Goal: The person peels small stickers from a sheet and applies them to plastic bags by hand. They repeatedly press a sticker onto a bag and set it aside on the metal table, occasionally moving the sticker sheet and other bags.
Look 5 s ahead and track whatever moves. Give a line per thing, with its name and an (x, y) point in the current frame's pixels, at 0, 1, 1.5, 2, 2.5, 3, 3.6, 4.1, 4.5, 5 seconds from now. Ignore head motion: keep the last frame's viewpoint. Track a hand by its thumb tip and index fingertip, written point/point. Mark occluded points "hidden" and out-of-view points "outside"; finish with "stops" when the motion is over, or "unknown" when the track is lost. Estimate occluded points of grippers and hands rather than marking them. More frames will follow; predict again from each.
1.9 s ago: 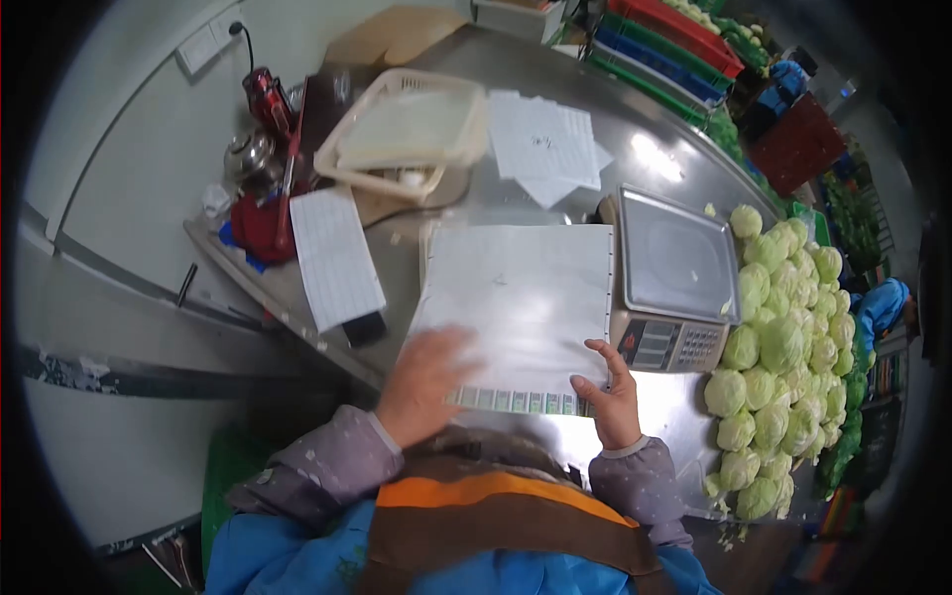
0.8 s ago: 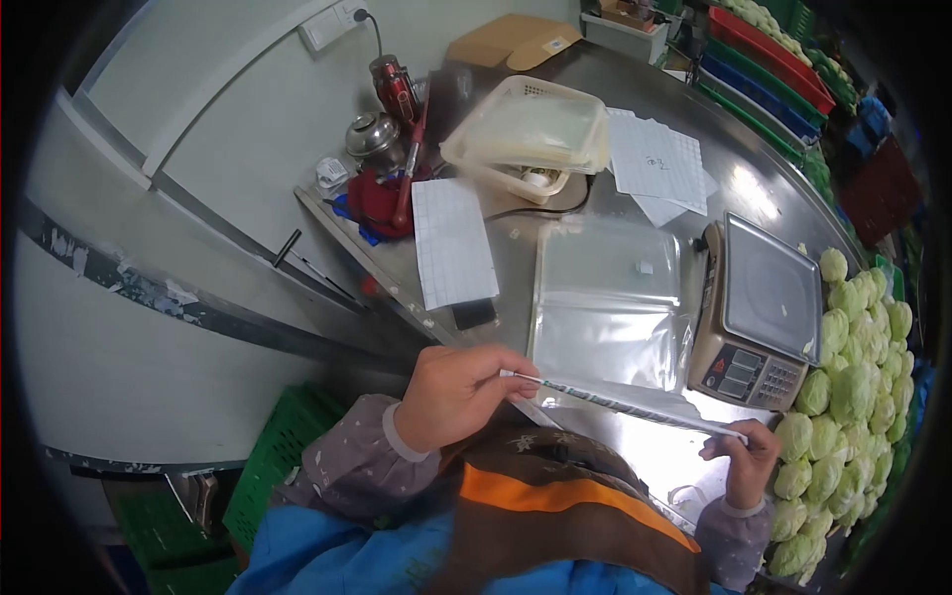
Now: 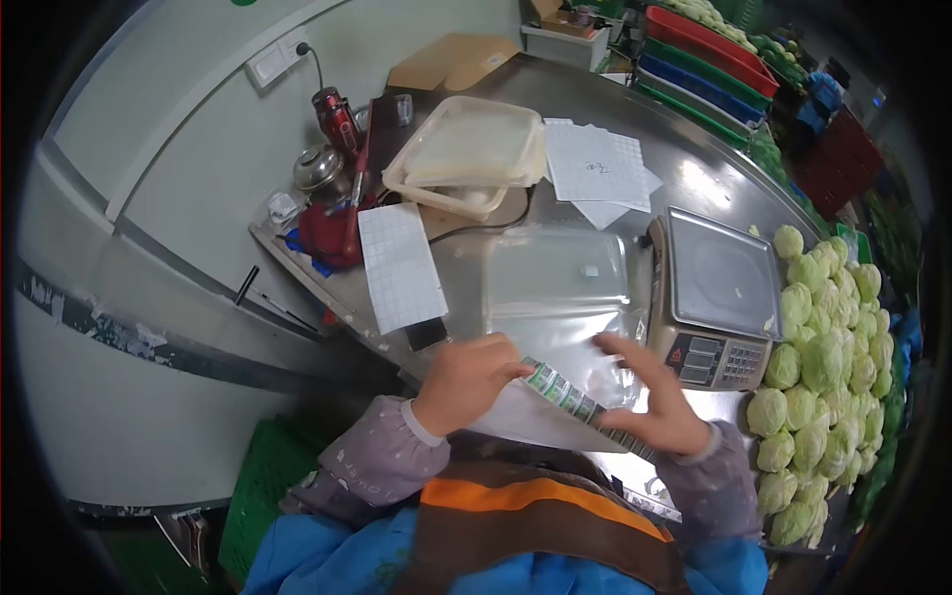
white sticker sheet with one row of green labels: (565, 412) (558, 418) (410, 326) (390, 295) (390, 295) (390, 295) (387, 297) (403, 299) (469, 371) (489, 389)
clear plastic bag: (558, 350) (558, 350) (558, 350) (554, 323) (554, 260) hidden hidden hidden hidden hidden
left hand: (521, 369)/(518, 364) (486, 394)/(510, 387) (377, 252)/(368, 228) (499, 308)/(491, 302) (523, 317)/(515, 302) (525, 362)/(528, 341) (448, 271)/(454, 265) (470, 310)/(472, 301) (462, 357)/(462, 306) (474, 380)/(450, 380)
right hand: (596, 423)/(606, 339) (579, 398)/(566, 300) (625, 352)/(657, 299) (641, 345)/(669, 320) (612, 357)/(627, 331) (602, 356)/(605, 355) (612, 386)/(614, 380) (524, 334)/(521, 322) (584, 361)/(579, 358) (545, 380)/(561, 321)

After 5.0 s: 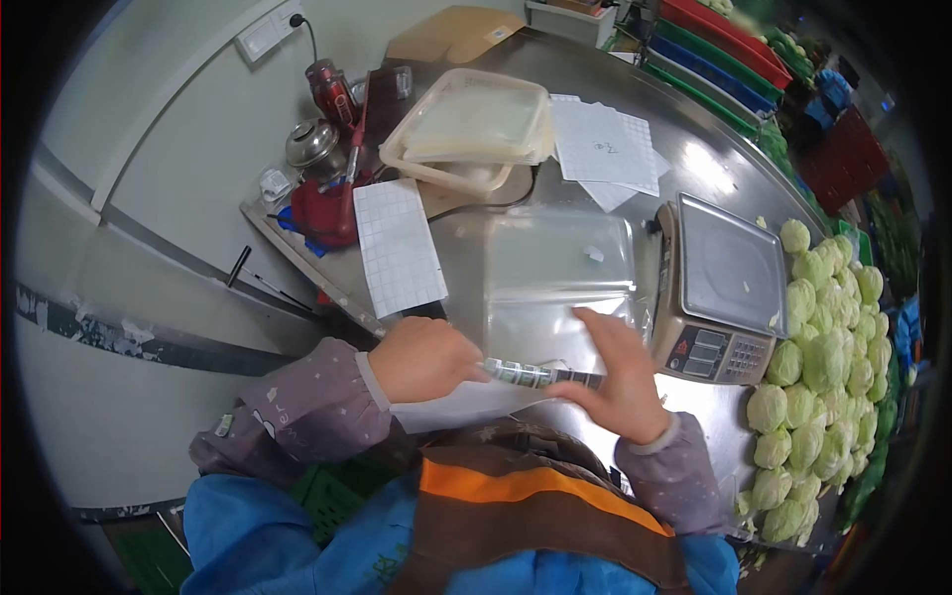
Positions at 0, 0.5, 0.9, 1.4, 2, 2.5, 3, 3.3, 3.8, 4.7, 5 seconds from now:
white sticker sheet with one row of green labels: (498, 394) (484, 405) (485, 405) (476, 396) (471, 377) (440, 245) (440, 245) (440, 245) (440, 245) (440, 245) (414, 218)
clear plastic bag: hidden hidden hidden hidden hidden hidden (566, 344) (565, 345) (560, 312) (558, 257) hidden
left hand: (478, 376)/(453, 375) (487, 384)/(483, 378) (486, 381)/(478, 380) (484, 377)/(482, 376) (461, 344)/(461, 341) (505, 367)/(505, 361) (526, 362)/(519, 355) (515, 339)/(510, 335) (514, 365)/(514, 361) (521, 375)/(521, 365) (498, 220)/(501, 222)
right hand: (555, 379)/(574, 317) (525, 411)/(525, 389) (540, 377)/(544, 338) (552, 391)/(527, 363) (555, 403)/(564, 360) (632, 337)/(657, 306) (666, 357)/(699, 337) (661, 359)/(696, 341) (627, 338)/(653, 315) (605, 350)/(611, 341) (639, 367)/(643, 359)

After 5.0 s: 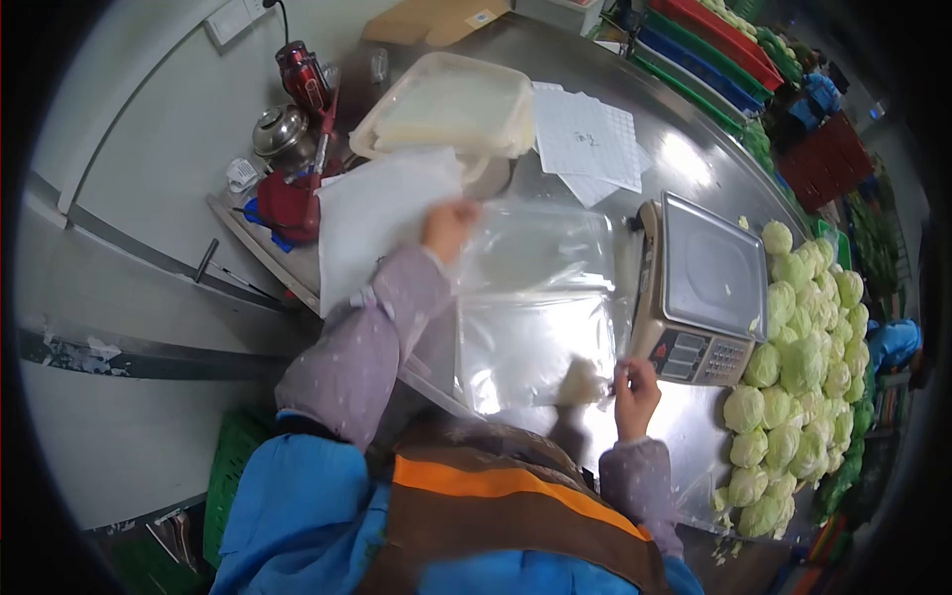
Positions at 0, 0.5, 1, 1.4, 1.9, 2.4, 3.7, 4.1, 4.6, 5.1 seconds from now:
white sticker sheet with one row of green labels: (384, 226) (371, 176) (338, 336) (381, 454) (425, 435) (397, 373) (392, 262) stops
left hand: (474, 216)/(476, 217) (383, 161)/(382, 156) (398, 320)/(391, 298) (452, 365)/(445, 347) (465, 375)/(457, 361) (415, 290)/(411, 277) (492, 384)/(494, 368) (513, 362)/(510, 342) (490, 383)/(487, 373) (486, 366)/(486, 365)
right hand: (617, 371)/(622, 363) (585, 366)/(586, 344) (512, 326)/(510, 319) (485, 407)/(480, 389) (520, 387)/(534, 329) (547, 401)/(576, 343) (582, 349)/(597, 331) (578, 351)/(586, 350) (597, 379)/(599, 377) (539, 415)/(538, 409)

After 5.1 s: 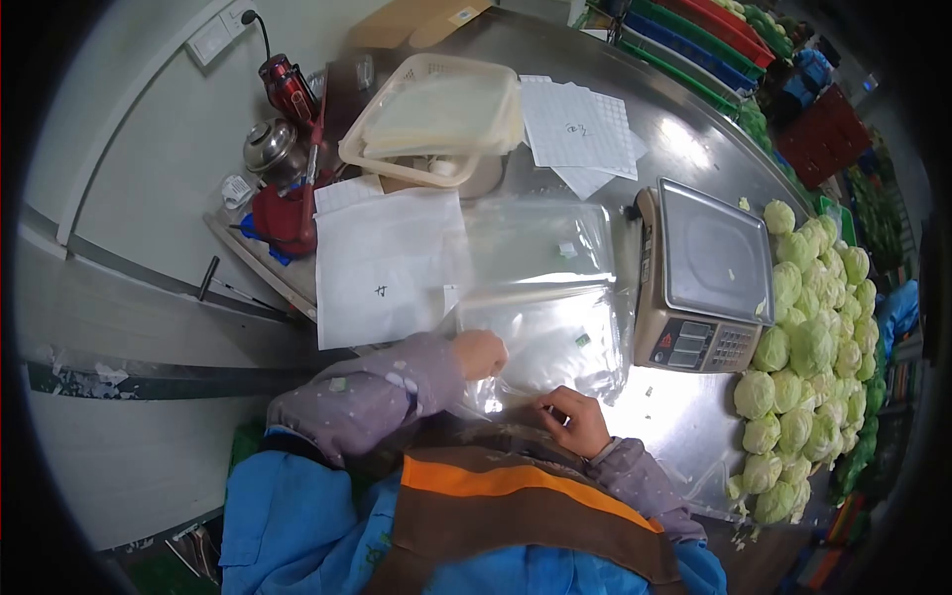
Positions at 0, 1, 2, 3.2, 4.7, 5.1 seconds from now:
white sticker sheet with one row of green labels: (387, 268) (374, 258) (391, 337) (371, 280) (421, 68) (442, 77)
folded full sticker sheet with grid pattern: (348, 192) (348, 192) (348, 192) (348, 192) (348, 192) (316, 233)
clear plastic bag: (543, 345) (534, 244) (534, 244) hidden hidden hidden
left hand: (489, 366)/(489, 365) (402, 218)/(408, 216) (463, 315)/(454, 314) (536, 345)/(554, 305) (304, 239)/(282, 233) (413, 311)/(379, 259)
right hand: (543, 414)/(542, 408) (526, 273)/(527, 255) (501, 332)/(498, 323) (536, 426)/(524, 379) (477, 103)/(480, 106) (504, 100)/(527, 89)

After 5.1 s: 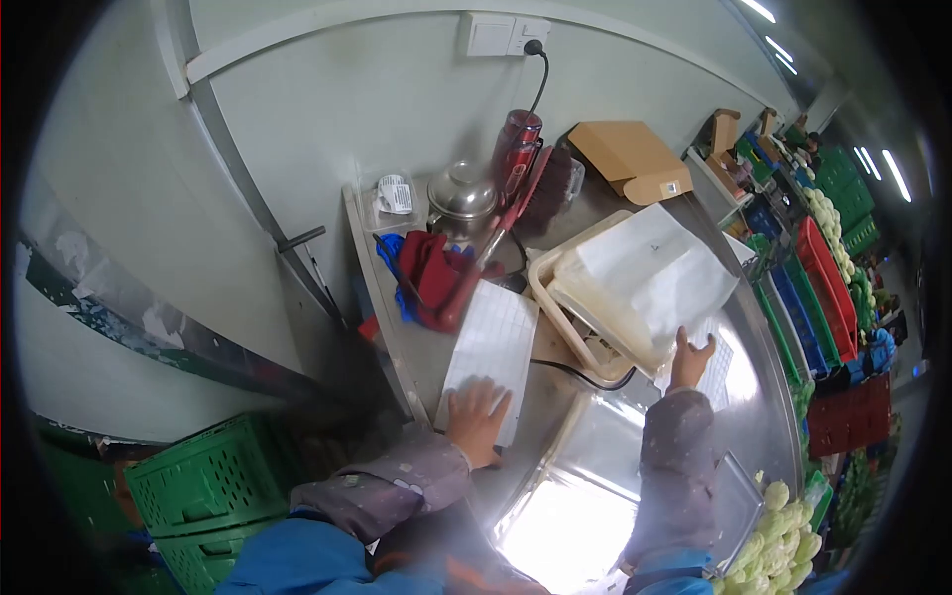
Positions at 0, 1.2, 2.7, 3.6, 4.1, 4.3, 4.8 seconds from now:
folded full sticker sheet with grid pattern: (489, 357) (611, 520) (591, 589) (597, 576) (640, 526) (644, 526) (591, 470)
left hand: (505, 454)/(507, 395) (535, 528)/(546, 519) (587, 590)/(584, 587) (609, 569)/(613, 541) (554, 578)/(557, 569) (532, 582)/(540, 573) (516, 554)/(531, 529)
right hand: (683, 335)/(700, 333) (612, 555)/(621, 543) outside (636, 568)/(647, 554) (683, 545)/(681, 542) (675, 544)/(675, 542) (574, 543)/(572, 530)

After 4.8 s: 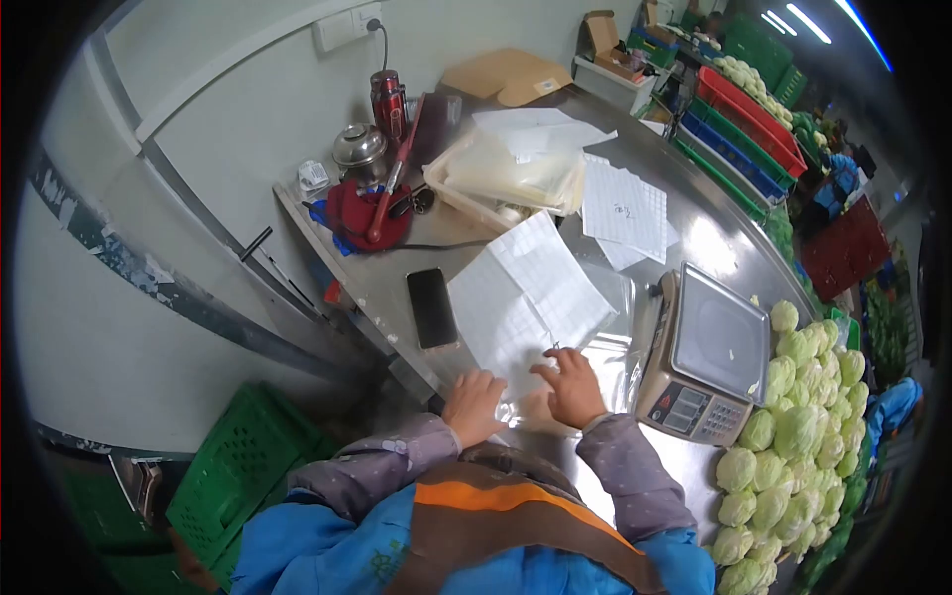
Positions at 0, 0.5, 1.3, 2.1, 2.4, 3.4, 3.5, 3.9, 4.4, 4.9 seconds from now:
folded full sticker sheet with grid pattern: (528, 300) (543, 363) (570, 361) (585, 364) (587, 400) (582, 412) (582, 409) (577, 431) (584, 418) (578, 431)
left hand: (503, 420)/(504, 384) (516, 381)/(516, 352) (484, 434)/(488, 424) (586, 375)/(604, 333) (568, 390)/(594, 355) (573, 405)/(577, 399) (571, 401)/(570, 398) (570, 404)/(567, 403) (571, 404)/(578, 386) (561, 405)/(547, 408)
right hand: (554, 387)/(541, 369) (554, 377)/(556, 371) (513, 440)/(510, 416) (592, 378)/(601, 359) (582, 393)/(598, 375) (592, 417)/(601, 403) (589, 419)/(595, 405) (590, 415)/(592, 400) (588, 413)/(617, 355) (595, 440)/(614, 400)

